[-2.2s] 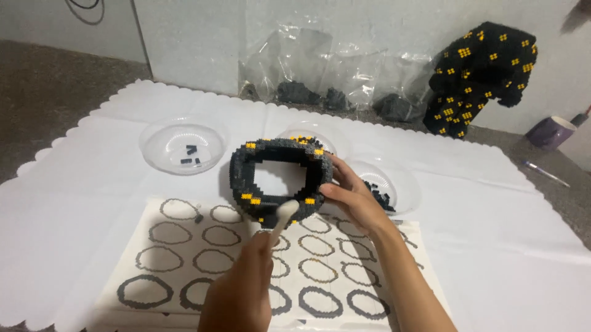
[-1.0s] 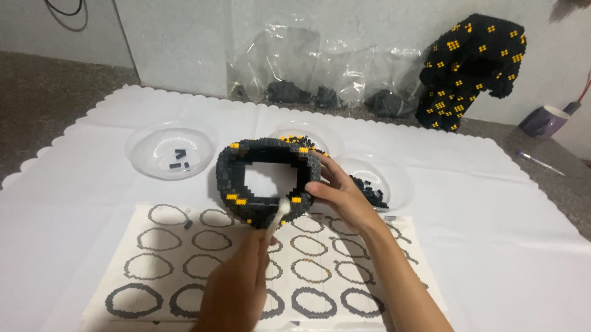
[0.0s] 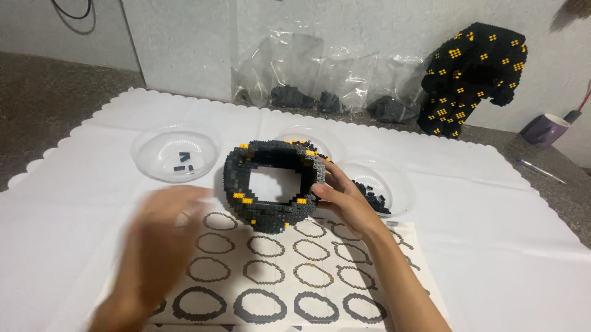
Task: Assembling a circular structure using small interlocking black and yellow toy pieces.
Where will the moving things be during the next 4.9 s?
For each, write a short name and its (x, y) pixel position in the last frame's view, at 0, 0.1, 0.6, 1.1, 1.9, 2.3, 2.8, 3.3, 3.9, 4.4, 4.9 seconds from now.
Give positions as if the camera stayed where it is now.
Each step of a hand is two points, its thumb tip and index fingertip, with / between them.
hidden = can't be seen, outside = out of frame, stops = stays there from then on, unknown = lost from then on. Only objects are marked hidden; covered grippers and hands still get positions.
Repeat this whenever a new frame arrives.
small white plastic mallet: (163, 241) (143, 249) stops
left hand: (196, 207)/(201, 194) (251, 216)/(253, 202) (285, 218)/(279, 213) (286, 217)/(282, 213) (283, 219)/(280, 214) (288, 218)/(283, 214) (197, 136)/(189, 136) (184, 158)/(191, 156) (177, 126)/(176, 111) (278, 218)/(280, 204) (285, 217)/(278, 201)
right hand: (315, 187)/(316, 160) (316, 187)/(316, 161) (316, 189)/(317, 160) (316, 190)/(315, 159) (315, 192)/(317, 159) (361, 166)/(365, 164) (320, 172)/(319, 159) stops

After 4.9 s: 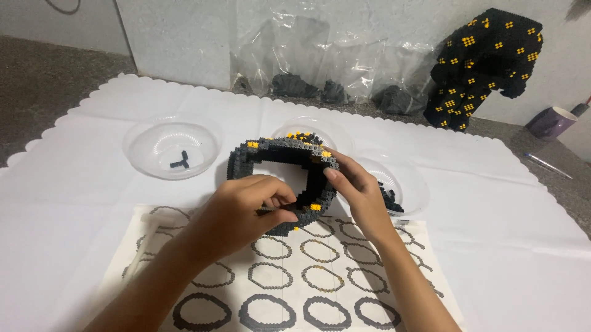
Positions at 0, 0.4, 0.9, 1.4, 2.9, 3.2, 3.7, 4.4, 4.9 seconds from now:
small white plastic mallet: (139, 251) (139, 251) (139, 251) (139, 251) (139, 251) (139, 251) (139, 251) (271, 243) (271, 240)
left hand: (293, 220)/(286, 202) (286, 226)/(283, 212) (290, 227)/(276, 218) (290, 226)/(276, 218) (290, 219)/(277, 222) (293, 224)/(279, 220) (131, 261)/(105, 242) (208, 253)/(213, 253) (215, 254)/(220, 253)

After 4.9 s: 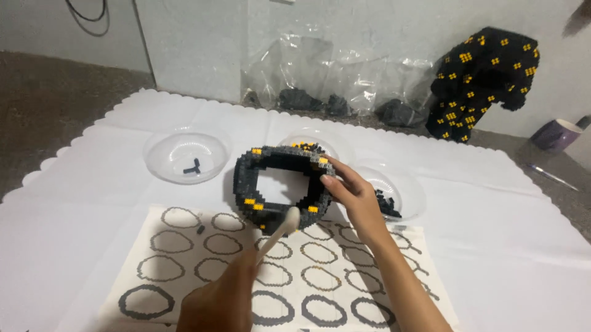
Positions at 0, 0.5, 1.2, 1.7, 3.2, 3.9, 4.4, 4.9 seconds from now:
small white plastic mallet: (274, 239) (274, 238) (277, 240) (278, 242) (131, 252) stops
left hand: (223, 252)/(227, 253) (226, 251)/(231, 253) (227, 251)/(233, 254) (229, 252)/(235, 256) (279, 220)/(279, 223) (278, 223)/(283, 214) (281, 224)/(290, 214) (280, 230)/(288, 224)

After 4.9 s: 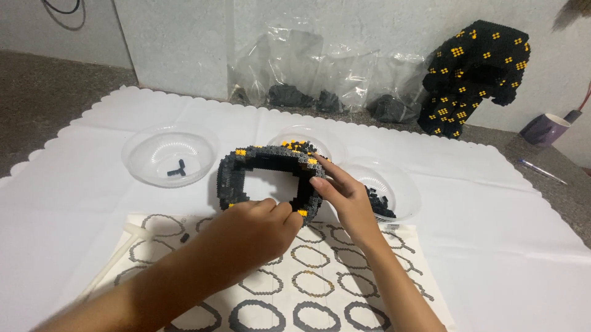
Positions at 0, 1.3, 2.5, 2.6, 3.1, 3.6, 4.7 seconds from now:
left hand: (270, 237)/(279, 230) (217, 228)/(212, 221) (278, 226)/(273, 219) (276, 227)/(272, 223) (279, 226)/(276, 222) (259, 172)/(260, 164) (220, 142)/(240, 144)

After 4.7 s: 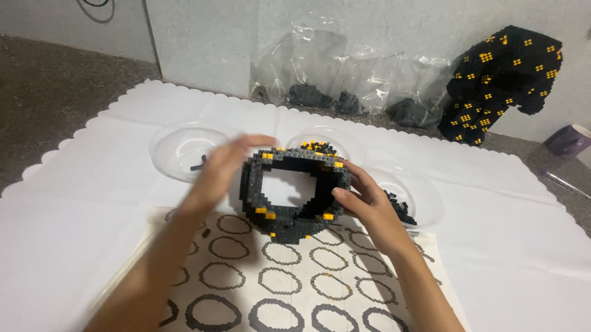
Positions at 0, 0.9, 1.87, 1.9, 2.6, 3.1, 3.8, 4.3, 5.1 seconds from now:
left hand: (245, 140)/(264, 142) (193, 157)/(204, 150) (289, 227)/(294, 210) (289, 227)/(294, 210) (293, 227)/(296, 218) (292, 231)/(296, 218) (294, 225)/(295, 220) stops

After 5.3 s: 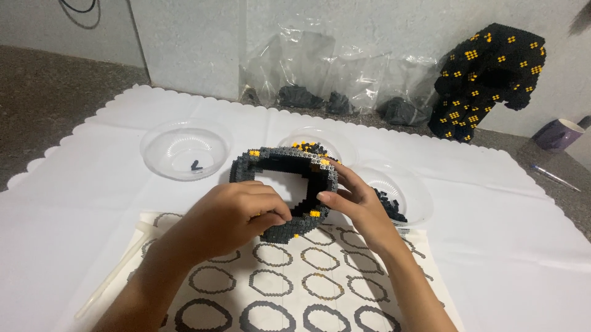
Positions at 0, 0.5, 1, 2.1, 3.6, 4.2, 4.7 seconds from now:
small white plastic mallet: (115, 269) (115, 269) (115, 269) hidden (255, 250) (248, 239) (246, 239)
left hand: (283, 224)/(284, 220) (272, 218)/(284, 216) (265, 229)/(289, 212) (279, 224)/(292, 196) (219, 264)/(216, 252) (213, 260)/(211, 251) (212, 258)/(211, 250)

